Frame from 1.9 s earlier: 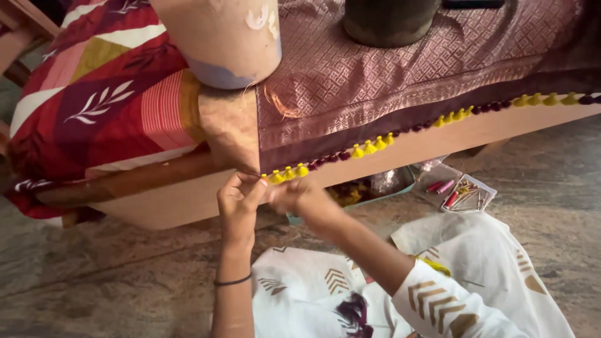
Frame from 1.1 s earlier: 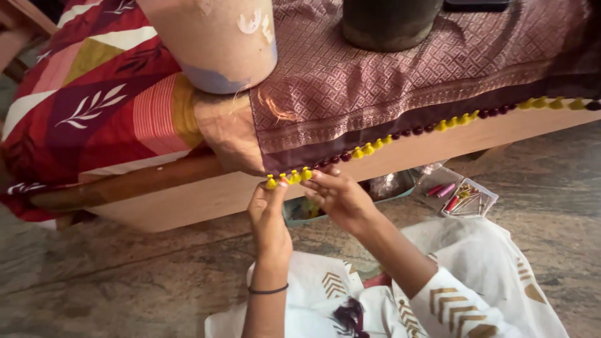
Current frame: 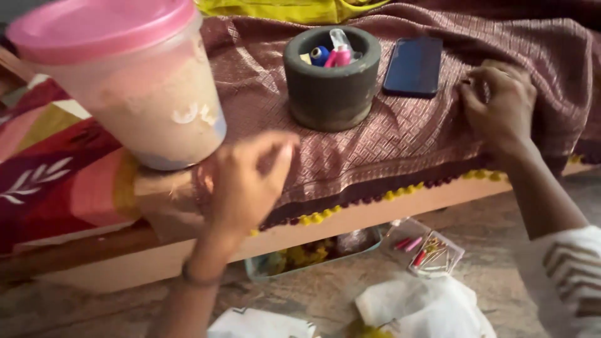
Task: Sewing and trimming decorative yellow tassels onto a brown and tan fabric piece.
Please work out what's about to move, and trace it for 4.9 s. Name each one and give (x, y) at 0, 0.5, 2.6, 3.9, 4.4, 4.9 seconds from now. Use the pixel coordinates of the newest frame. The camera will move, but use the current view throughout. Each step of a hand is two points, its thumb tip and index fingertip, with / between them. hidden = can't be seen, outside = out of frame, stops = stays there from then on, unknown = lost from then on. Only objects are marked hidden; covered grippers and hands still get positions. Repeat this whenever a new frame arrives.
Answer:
brown and tan fabric with tassels: (394, 127) (378, 138) (386, 128) (402, 133) (410, 115) (411, 108)
dark stone mortar: (332, 79) (329, 68) (389, 61) (398, 63) (337, 76) (341, 79)
left hand: (289, 148)/(293, 140) (328, 56)/(313, 60) (421, 33)/(395, 41) (436, 42)/(402, 42) (364, 62)/(337, 54) (370, 68)/(342, 57)
right hand: (463, 89)/(472, 82) (441, 53)/(468, 59) (539, 52)/(541, 48) (510, 76)/(525, 65) (511, 74)/(525, 63) (524, 128)/(558, 98)

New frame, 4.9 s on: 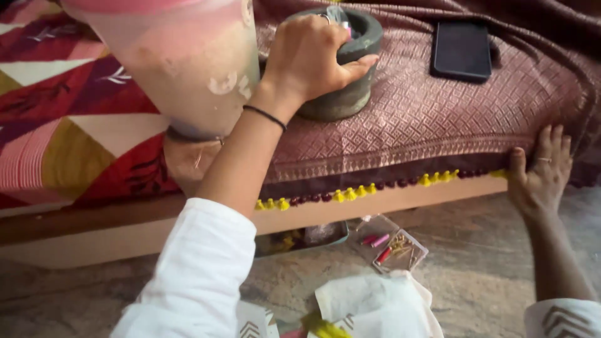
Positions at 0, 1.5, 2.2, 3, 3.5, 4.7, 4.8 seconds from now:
brown and tan fabric with tassels: (404, 113) (380, 149) (381, 157) (302, 171) (367, 182) stops
dark stone mortar: (340, 73) (319, 122) stops
needle with maroon thread: hidden hidden hidden hidden hidden (296, 260) (277, 259)
left hand: (374, 65)/(344, 48) (244, 206)/(250, 204) (246, 216)/(248, 212) (267, 215)/(270, 213) (214, 326)/(215, 320) (227, 233)/(234, 226) (230, 231)/(237, 227)
right hand: (513, 149)/(550, 123) (371, 306)/(372, 302) (298, 219)/(291, 211) (314, 272)/(318, 262) outside (300, 255)/(297, 246) (283, 259)/(278, 248)

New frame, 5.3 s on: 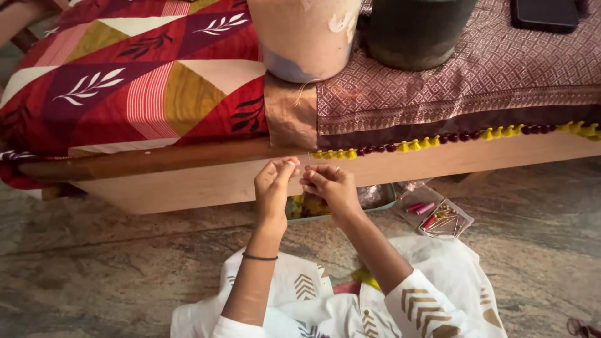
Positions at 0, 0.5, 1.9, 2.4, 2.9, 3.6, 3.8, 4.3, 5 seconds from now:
brown and tan fabric with tassels: (437, 92) (426, 97) (418, 94) (423, 92) (423, 92) (422, 92) (422, 93) (418, 95) (422, 91)
needle with maroon thread: (305, 175) (307, 178) (308, 184) (309, 182) (308, 186) (309, 185) (307, 184) (306, 191) (309, 185)

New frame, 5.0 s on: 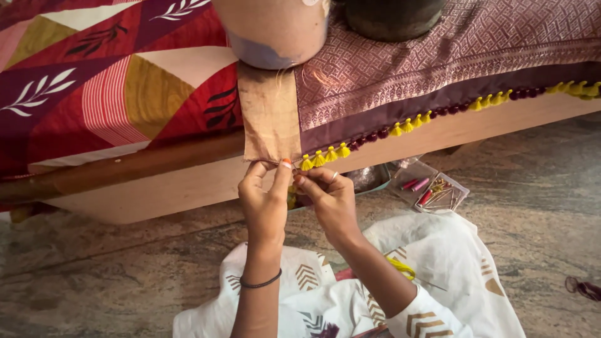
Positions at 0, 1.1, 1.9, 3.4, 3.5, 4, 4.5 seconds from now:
needle with maroon thread: (299, 184) (302, 188) (290, 201) (294, 188) stops
left hand: (284, 162)/(287, 164) (255, 169)/(257, 177) (274, 172)/(277, 169) (273, 175)/(267, 170) stops
right hand: (302, 179)/(299, 177) (300, 170)/(296, 170) (288, 175)/(286, 173) (294, 171)/(289, 166) stops

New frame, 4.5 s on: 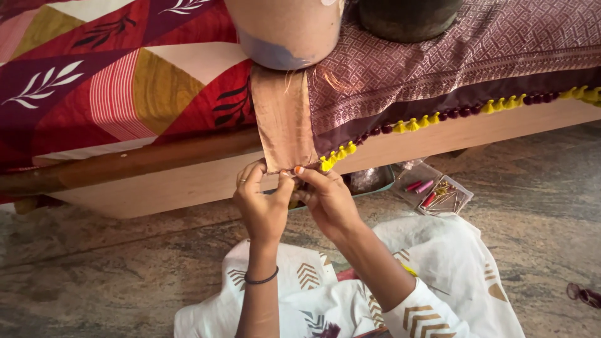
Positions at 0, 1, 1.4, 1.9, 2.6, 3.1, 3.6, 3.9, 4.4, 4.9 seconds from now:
brown and tan fabric with tassels: (423, 75) (414, 78) (426, 71) (433, 78) (429, 77) (439, 74) (435, 73) (437, 70) (446, 68) (419, 79)
needle with maroon thread: (302, 186) (303, 191) (303, 174) (309, 189) (332, 174) (311, 156) (309, 153) (313, 162) (320, 127) (335, 213)
left hand: (283, 174)/(272, 168) (296, 168)/(300, 172) (295, 161)/(308, 165) (296, 138)/(313, 154) (324, 168)/(325, 151) (304, 149)/(314, 152) (302, 159)/(312, 157) (300, 163)/(319, 155) (307, 168)/(320, 168) (295, 164)/(298, 164)
right hand: (303, 169)/(295, 167) (306, 181)/(302, 174) (312, 165)/(313, 151) (328, 156)/(315, 163) (334, 150)/(330, 142) (312, 119)/(309, 115) (313, 118)/(312, 116) (325, 97)/(323, 98) (351, 52)/(350, 51) (334, 203)/(325, 191)

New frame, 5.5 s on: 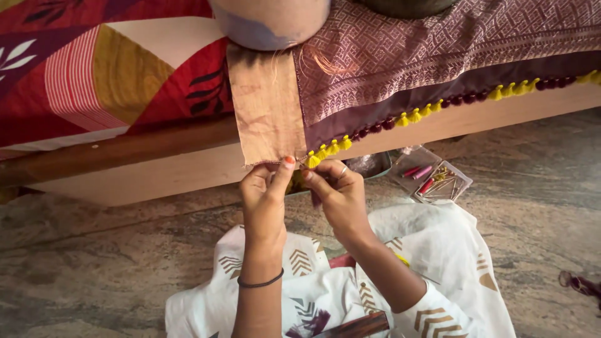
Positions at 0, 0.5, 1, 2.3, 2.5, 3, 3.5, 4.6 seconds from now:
brown and tan fabric with tassels: (404, 64) (406, 61) (408, 60) (411, 59) (411, 59) (410, 59) (409, 55) (439, 56)
needle with maroon thread: (312, 188) (305, 173) (305, 176) (308, 185) (308, 186) (307, 187) (298, 186) (304, 134)
left hand: (288, 162)/(289, 170) (290, 158)/(294, 165) (292, 156)/(297, 165) (289, 154)/(292, 168) (290, 155)/(292, 167) (290, 155)/(292, 167) (285, 154)/(289, 165) (297, 145)/(310, 138)
right hand: (308, 175)/(307, 173) (308, 173)/(307, 169) (305, 172)/(303, 171) (308, 176)/(309, 174) (308, 178)/(307, 175) (305, 178)/(305, 176) (311, 168)/(316, 163) (301, 100)/(302, 98)

